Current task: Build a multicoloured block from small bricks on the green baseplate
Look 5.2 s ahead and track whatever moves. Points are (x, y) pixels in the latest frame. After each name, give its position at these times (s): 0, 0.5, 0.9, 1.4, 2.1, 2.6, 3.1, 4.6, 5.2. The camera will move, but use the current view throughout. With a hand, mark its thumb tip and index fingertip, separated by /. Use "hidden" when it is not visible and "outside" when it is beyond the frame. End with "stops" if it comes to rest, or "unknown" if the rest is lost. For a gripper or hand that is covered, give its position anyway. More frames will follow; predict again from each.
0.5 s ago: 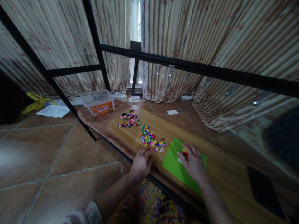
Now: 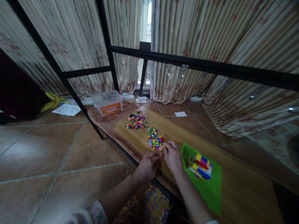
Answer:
small yellow brick: hidden hidden (174, 158) (178, 170) (193, 182) (217, 187) hidden (170, 155) (170, 155)
small purple brick: hidden hidden hidden hidden hidden hidden (170, 156) (216, 162) (213, 164)
small lilac brick: hidden (168, 150) (172, 158) hidden hidden (176, 169) hidden hidden hidden
left hand: (157, 164)/(164, 159) (161, 159)/(163, 150) (176, 162)/(177, 156) (184, 174)/(180, 172) (201, 185)/(196, 183) (180, 166)/(175, 164) (162, 154)/(163, 154) (173, 167)/(176, 165) (170, 165)/(172, 161)
right hand: (165, 147)/(161, 145) (171, 151)/(170, 151) (177, 161)/(173, 157) (182, 174)/(178, 170) (197, 186)/(192, 181) (226, 195)/(224, 187) (173, 160)/(169, 158) (220, 165)/(218, 163) (216, 165)/(212, 164)

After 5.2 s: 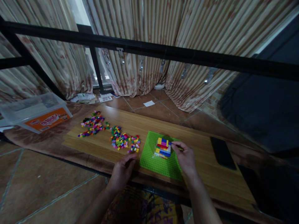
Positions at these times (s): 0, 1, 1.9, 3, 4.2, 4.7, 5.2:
left hand: (136, 161)/(138, 156) (135, 162)/(138, 157) (136, 163)/(139, 160) (125, 161)/(128, 154) (124, 164)/(128, 156) (124, 160)/(127, 155) (127, 148)/(130, 153)
right hand: (172, 144)/(171, 144) (171, 149)/(169, 148) (171, 152)/(168, 146) unknown

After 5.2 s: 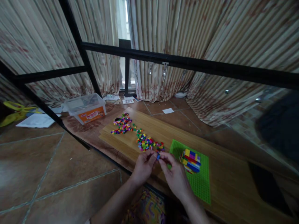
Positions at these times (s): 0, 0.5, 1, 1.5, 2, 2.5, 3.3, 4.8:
small blue brick: (158, 157) (184, 165) (216, 175) (214, 168) (210, 163) (205, 161) (198, 159) hidden
left hand: (159, 153)/(159, 158) (176, 173)/(175, 173) (165, 153)/(164, 156) (155, 148)/(155, 150) (157, 147)/(156, 150) (179, 153)/(182, 154) (191, 161)/(198, 157) (145, 171)/(150, 162)
right hand: (160, 161)/(157, 157) (178, 173)/(173, 177) (221, 177)/(215, 174) (218, 169)/(215, 164) (212, 164)/(208, 161) (209, 162)/(205, 161) (201, 160)/(198, 159) (164, 169)/(161, 166)

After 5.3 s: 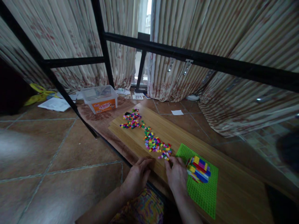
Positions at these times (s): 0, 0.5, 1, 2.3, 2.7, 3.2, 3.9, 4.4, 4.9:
small yellow brick: (167, 159) (194, 174) (215, 169) (207, 164) (206, 163) hidden hidden hidden hidden
left hand: (149, 170)/(155, 162) (153, 171)/(158, 164) (168, 172)/(172, 166) (202, 178)/(209, 169) (203, 178)/(207, 169) (197, 203)/(202, 192) (153, 168)/(158, 162) (157, 171)/(161, 167) (156, 171)/(161, 167)
right hand: (167, 160)/(167, 159) (197, 177)/(193, 172) (220, 172)/(214, 168) (214, 168)/(209, 168) (211, 168)/(208, 168) (223, 197)/(219, 194) (172, 181)/(169, 178) (159, 153)/(157, 150) (163, 144)/(162, 143)

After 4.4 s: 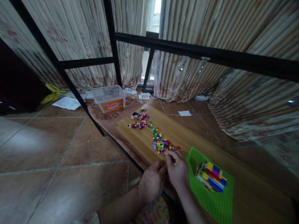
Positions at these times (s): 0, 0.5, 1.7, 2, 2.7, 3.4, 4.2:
small red brick: hidden hidden (174, 151) (172, 157) (177, 172) (185, 179) (192, 186)
magenta, green and white brick cluster: hidden hidden (170, 149) (167, 156) (171, 169) (179, 177) (167, 162)
left hand: (166, 175)/(170, 170) (166, 174)/(170, 170) (170, 156)/(168, 146) (171, 159)/(174, 157) (173, 176)/(176, 170) (180, 178)/(179, 172) (171, 165)/(172, 163)
right hand: (168, 155)/(165, 152) (172, 147)/(171, 144) (174, 155)/(174, 147) (172, 161)/(172, 153) (176, 180)/(176, 169) (191, 186)/(192, 176) (197, 194)/(191, 180)

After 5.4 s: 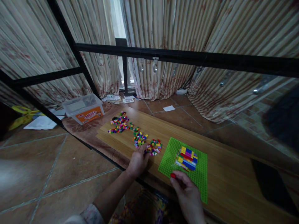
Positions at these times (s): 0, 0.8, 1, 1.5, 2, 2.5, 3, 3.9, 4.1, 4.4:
small red brick: (173, 176) (154, 155) hidden hidden hidden (155, 151) stops
small yellow brick: hidden hidden hidden hidden (150, 134) (204, 161) (193, 153) stops
left hand: (148, 153)/(149, 144) (145, 157)/(147, 146) (144, 158)/(146, 147) (138, 159)/(139, 148) (139, 156)/(139, 148) stops
right hand: (172, 177)/(172, 172) (152, 156)/(151, 150) (148, 154)/(146, 150) (150, 138)/(147, 135) (149, 136)/(147, 135) (204, 162)/(203, 159) (198, 155)/(194, 152) (196, 153)/(197, 148) (196, 153)/(197, 149) (195, 153)/(196, 151)

